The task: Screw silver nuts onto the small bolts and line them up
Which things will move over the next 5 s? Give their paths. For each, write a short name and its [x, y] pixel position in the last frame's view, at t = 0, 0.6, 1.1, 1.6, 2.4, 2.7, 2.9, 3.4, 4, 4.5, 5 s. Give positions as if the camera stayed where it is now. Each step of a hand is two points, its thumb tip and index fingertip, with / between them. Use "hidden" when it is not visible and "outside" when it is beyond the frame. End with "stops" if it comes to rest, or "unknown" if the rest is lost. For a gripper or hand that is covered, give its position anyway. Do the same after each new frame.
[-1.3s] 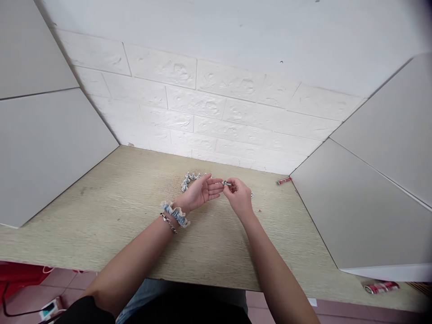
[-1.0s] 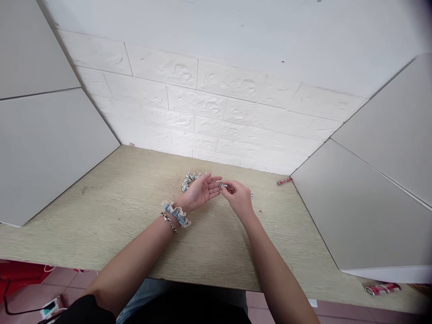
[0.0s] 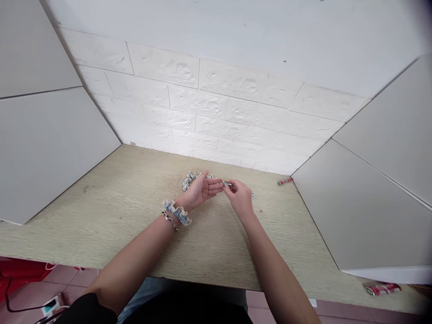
small silver bolt with nut: [226, 184] [224, 185] [226, 186] [225, 186] [227, 185] [225, 185] [223, 187] [223, 187] [224, 185] [224, 188] [221, 198]
left hand: [208, 171]/[223, 181] [208, 172]/[222, 181] [208, 170]/[222, 177] [209, 171]/[222, 179] [216, 176]/[224, 180] [215, 177]/[223, 182] [215, 177]/[223, 183] [213, 175]/[224, 185] [209, 173]/[225, 184] [215, 175]/[226, 186] [223, 206]/[218, 215]
right hand: [227, 186]/[225, 183] [224, 189]/[222, 186] [226, 188]/[225, 186] [224, 187]/[223, 185] [226, 187]/[226, 184] [224, 189]/[222, 186] [224, 190]/[221, 187] [223, 189]/[220, 187] [224, 188]/[222, 186] [224, 189]/[223, 189] [222, 200]/[221, 199]

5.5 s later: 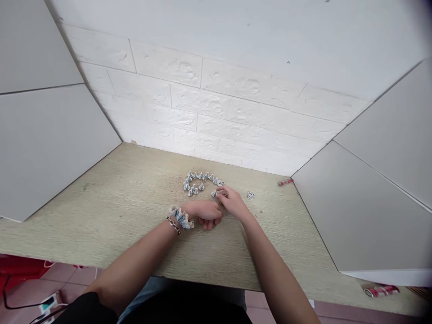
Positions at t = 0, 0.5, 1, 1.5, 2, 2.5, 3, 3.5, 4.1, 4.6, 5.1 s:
small silver bolt with nut: [214, 193] [208, 187] [208, 186] [208, 186] [208, 186] [208, 186] [208, 186] [208, 186] [208, 186] hidden hidden
small silver bolt: hidden hidden hidden hidden [196, 171] [205, 169] [213, 177] [220, 188] [222, 192] [219, 188] [218, 187]
left hand: [220, 219]/[216, 227] [205, 179]/[202, 188] [196, 182]/[192, 185] [194, 183]/[193, 185] [199, 171]/[197, 175] [205, 164]/[204, 174] [219, 175]/[217, 183] [224, 188]/[221, 196] [226, 196]/[221, 202] [225, 192]/[220, 198] [221, 193]/[223, 193]
right hand: [219, 196]/[215, 191] [217, 196]/[211, 189] [215, 195]/[212, 189] [225, 190]/[224, 184] [221, 193]/[225, 185] [228, 192]/[228, 191] [228, 191]/[228, 197] [230, 191]/[229, 196] [231, 192]/[230, 196] [224, 187]/[220, 187] [223, 188]/[218, 187]

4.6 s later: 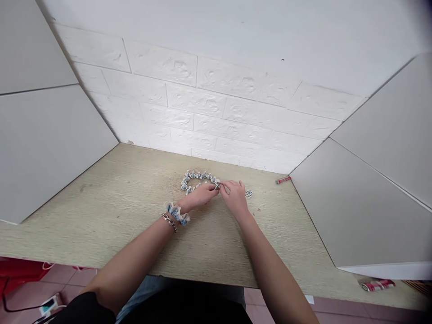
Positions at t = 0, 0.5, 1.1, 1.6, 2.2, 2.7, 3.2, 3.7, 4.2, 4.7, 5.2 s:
left hand: [222, 191]/[217, 197] [218, 192]/[220, 192] [221, 189]/[224, 183] [221, 180]/[222, 178] [223, 185]/[220, 193] [222, 188]/[222, 192] [219, 189]/[217, 194] [216, 187]/[217, 187] [217, 187]/[217, 187] [217, 185]/[219, 188] [218, 187]/[218, 192]
right hand: [222, 186]/[218, 186] [220, 187]/[216, 186] [225, 188]/[217, 181] [224, 188]/[218, 181] [242, 183]/[237, 183] [251, 191]/[246, 195] [228, 191]/[228, 190] [223, 187]/[222, 184] [220, 188]/[215, 182] [220, 187]/[214, 182] [219, 186]/[220, 195]

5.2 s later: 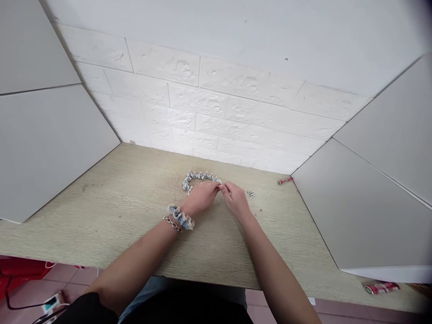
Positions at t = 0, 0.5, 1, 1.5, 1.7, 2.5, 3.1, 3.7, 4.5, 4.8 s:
left hand: [219, 188]/[220, 192] [217, 187]/[220, 188] [219, 187]/[218, 192] [217, 188]/[217, 190] [217, 188]/[218, 190] [224, 183]/[225, 190] [223, 184]/[226, 183] [223, 183]/[225, 183] [226, 185]/[227, 188] [223, 182]/[224, 184]
right hand: [221, 186]/[222, 195] [223, 189]/[219, 184] [227, 183]/[229, 198] [227, 192]/[222, 196] [227, 192]/[221, 189] [220, 188]/[217, 186] [213, 193]/[215, 176] [228, 181]/[220, 180] [224, 182]/[217, 181] [221, 184]/[214, 178]

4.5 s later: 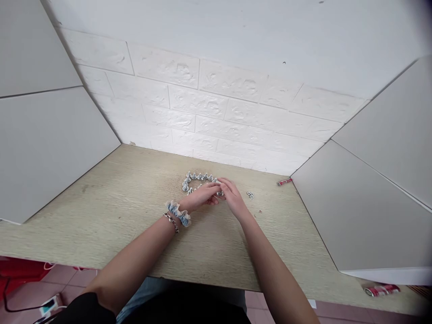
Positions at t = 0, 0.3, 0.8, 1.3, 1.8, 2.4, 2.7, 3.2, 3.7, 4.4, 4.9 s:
small silver bolt: [219, 193] [217, 190] [218, 190] [219, 186] stops
left hand: [225, 186]/[226, 189] [222, 183]/[223, 186] [224, 182]/[225, 186] [221, 182]/[223, 185] [221, 181]/[224, 181] [223, 186]/[224, 183] [220, 181]/[222, 179] stops
right hand: [223, 183]/[217, 182] [221, 185]/[213, 179] [221, 188]/[217, 184] [222, 187]/[219, 185] [222, 186]/[225, 197] [223, 187]/[226, 198] [221, 188]/[223, 199] [221, 187]/[221, 197] [219, 189]/[218, 193] stops

